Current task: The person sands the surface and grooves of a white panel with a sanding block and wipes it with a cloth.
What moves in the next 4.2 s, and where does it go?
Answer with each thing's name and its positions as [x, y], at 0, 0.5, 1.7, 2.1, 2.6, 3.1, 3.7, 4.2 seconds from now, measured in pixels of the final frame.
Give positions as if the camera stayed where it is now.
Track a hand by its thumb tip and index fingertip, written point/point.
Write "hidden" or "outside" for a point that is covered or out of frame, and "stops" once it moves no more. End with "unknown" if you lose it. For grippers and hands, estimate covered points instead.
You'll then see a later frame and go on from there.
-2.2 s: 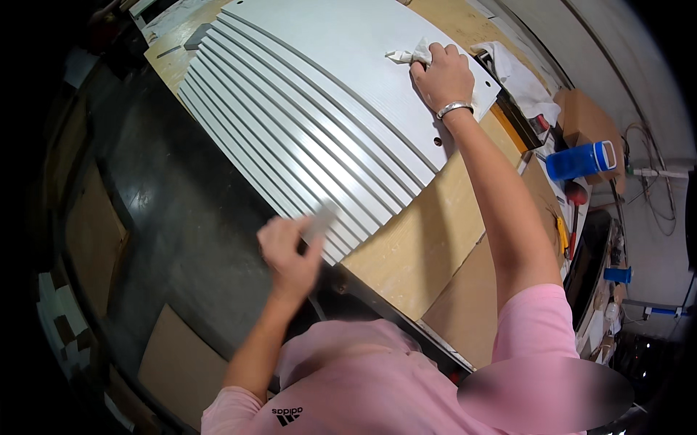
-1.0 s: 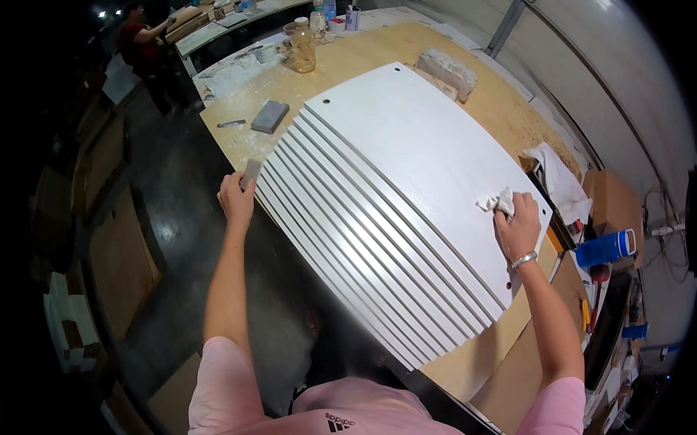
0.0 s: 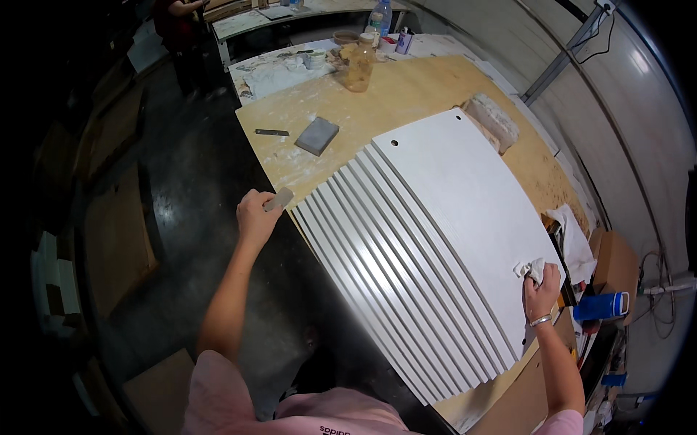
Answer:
thin grey sanding block: [279, 200] [338, 299] [439, 415] [413, 411] [443, 390] [486, 382] [512, 367] [472, 294]
crumpled white wiping cloth: [533, 271] [531, 270] [523, 251] [519, 248] [518, 251] [513, 254] [515, 253] [515, 260]
left hand: [279, 207]/[275, 200] [337, 305]/[334, 296] [427, 413]/[432, 407] [409, 416]/[412, 410] [436, 398]/[442, 389] [473, 389]/[483, 379] [497, 376]/[510, 364] [463, 304]/[470, 289]
right hand: [532, 277]/[540, 267] [533, 278]/[541, 266] [521, 258]/[532, 250] [519, 258]/[529, 249] [517, 260]/[526, 253] [512, 263]/[522, 255] [512, 264]/[522, 256] [515, 268]/[525, 261]

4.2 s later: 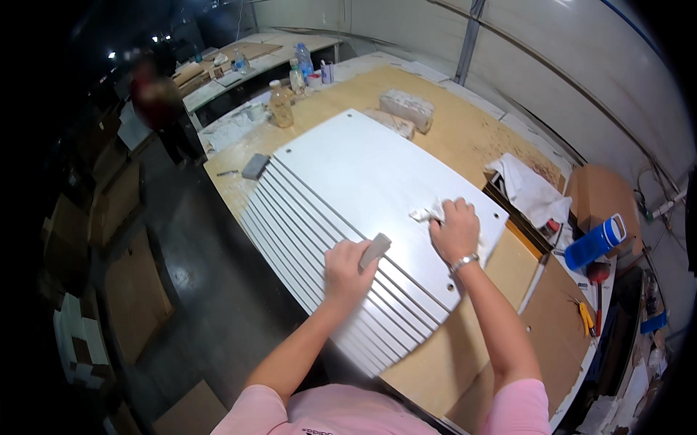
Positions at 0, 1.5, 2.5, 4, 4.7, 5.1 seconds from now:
thin grey sanding block: [375, 250] [256, 199] [242, 220] [229, 141] stops
crumpled white wiping cloth: [432, 214] [444, 217] [446, 216] [436, 216] [317, 195] [411, 382]
left hand: [372, 261]/[368, 244] [250, 204]/[252, 190] [238, 225]/[240, 213] [254, 144]/[255, 135] [348, 193]/[353, 178] [413, 403]/[435, 400]
right hand: [436, 222]/[444, 212] [439, 221]/[453, 214] [441, 220]/[456, 213] [434, 218]/[446, 213] [445, 236]/[459, 215] [443, 242]/[450, 210]

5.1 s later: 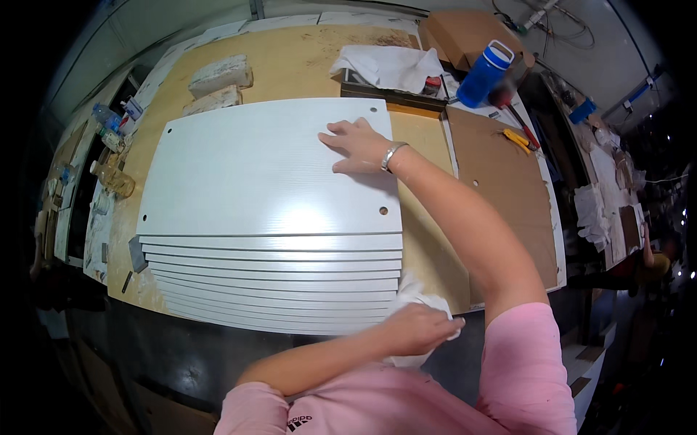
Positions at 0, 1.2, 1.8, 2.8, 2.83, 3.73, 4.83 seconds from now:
crumpled white wiping cloth: [419, 313] [249, 218] [153, 254] [444, 317] [450, 322] [249, 288] [180, 260]
left hand: [438, 327]/[453, 311] [243, 250]/[241, 227] [130, 252]/[123, 237] [430, 307]/[444, 291] [435, 311]/[449, 296] [239, 291]/[228, 281] [185, 268]/[171, 259]
right hand: [337, 170]/[321, 135] [339, 169]/[329, 137] [348, 170]/[332, 138] [331, 167]/[324, 139] [331, 166]/[325, 139] [330, 164]/[326, 136] [355, 167]/[342, 138]

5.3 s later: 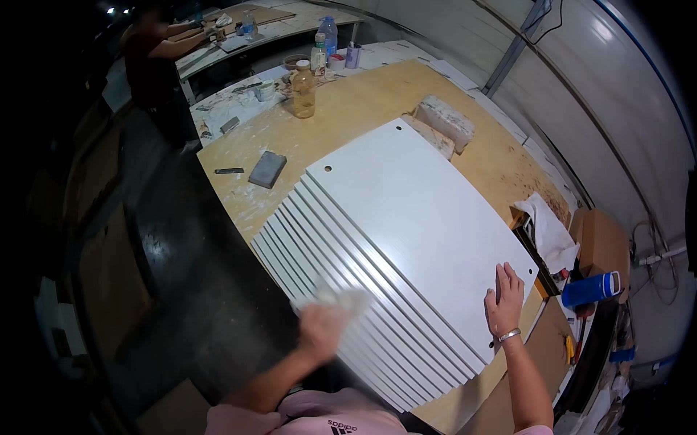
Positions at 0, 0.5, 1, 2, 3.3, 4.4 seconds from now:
crumpled white wiping cloth: [340, 301] [359, 220] [438, 261] [403, 422] [429, 393] [316, 290]
left hand: [338, 323]/[345, 318] [371, 238]/[370, 226] [438, 291]/[444, 278] [383, 421]/[395, 421] [420, 403]/[432, 400] [301, 301]/[300, 292]

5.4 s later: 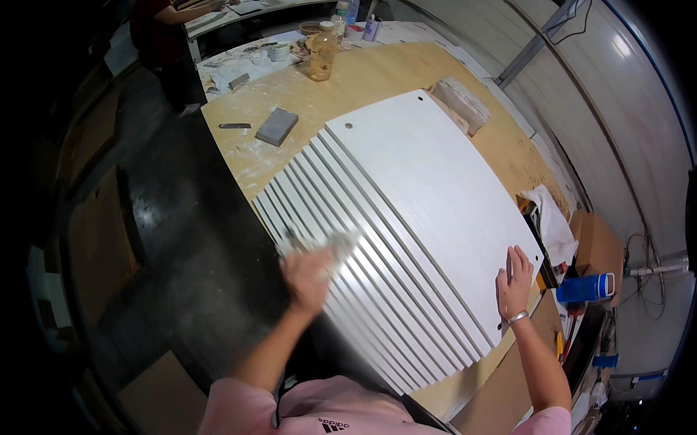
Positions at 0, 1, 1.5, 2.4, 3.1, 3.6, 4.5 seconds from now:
crumpled white wiping cloth: [332, 249] [445, 386] [434, 375] [275, 201] [425, 375] [428, 386] [395, 320]
left hand: [326, 268]/[329, 257] [423, 392]/[440, 380] [417, 380]/[429, 370] [273, 203]/[262, 193] [405, 386]/[417, 380] [408, 397]/[421, 391] [371, 320]/[385, 323]
right hand: [503, 273]/[511, 249] [493, 263]/[505, 244] [490, 269]/[504, 248] [490, 269]/[504, 248] [492, 267]/[504, 246] [492, 264]/[503, 244] [453, 365]/[454, 365]

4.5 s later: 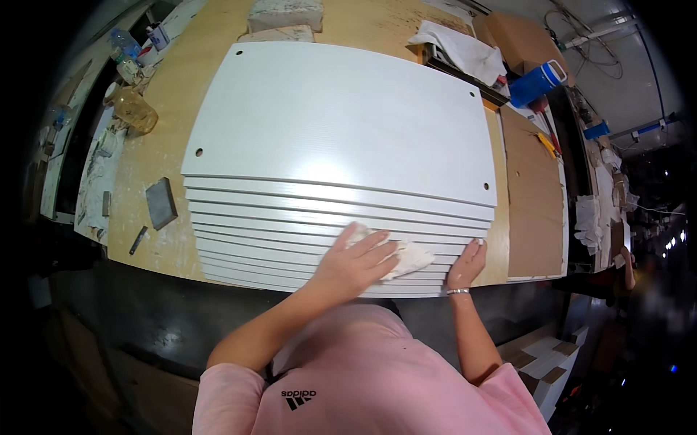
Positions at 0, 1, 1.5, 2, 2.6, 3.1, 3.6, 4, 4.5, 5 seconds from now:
crumpled white wiping cloth: [395, 254] [191, 202] [176, 215] [293, 167] [179, 162] [179, 160] [179, 160] [179, 160] [179, 160] hidden
left hand: [377, 269]/[390, 262] [186, 219]/[178, 205] [151, 221]/[162, 201] [289, 190]/[281, 165] [190, 159]/[186, 154] [186, 163]/[186, 159] [187, 171]/[186, 169] [193, 186]/[198, 192] [192, 183]/[198, 187] [180, 130]/[181, 120]
right hand: [474, 239]/[475, 237] [483, 240]/[477, 245] [481, 240]/[476, 244] [479, 241]/[478, 242] [490, 218]/[500, 208] [484, 203]/[489, 210] [488, 215]/[489, 214] [487, 222]/[485, 229] [486, 216]/[481, 222] [467, 231]/[470, 227]

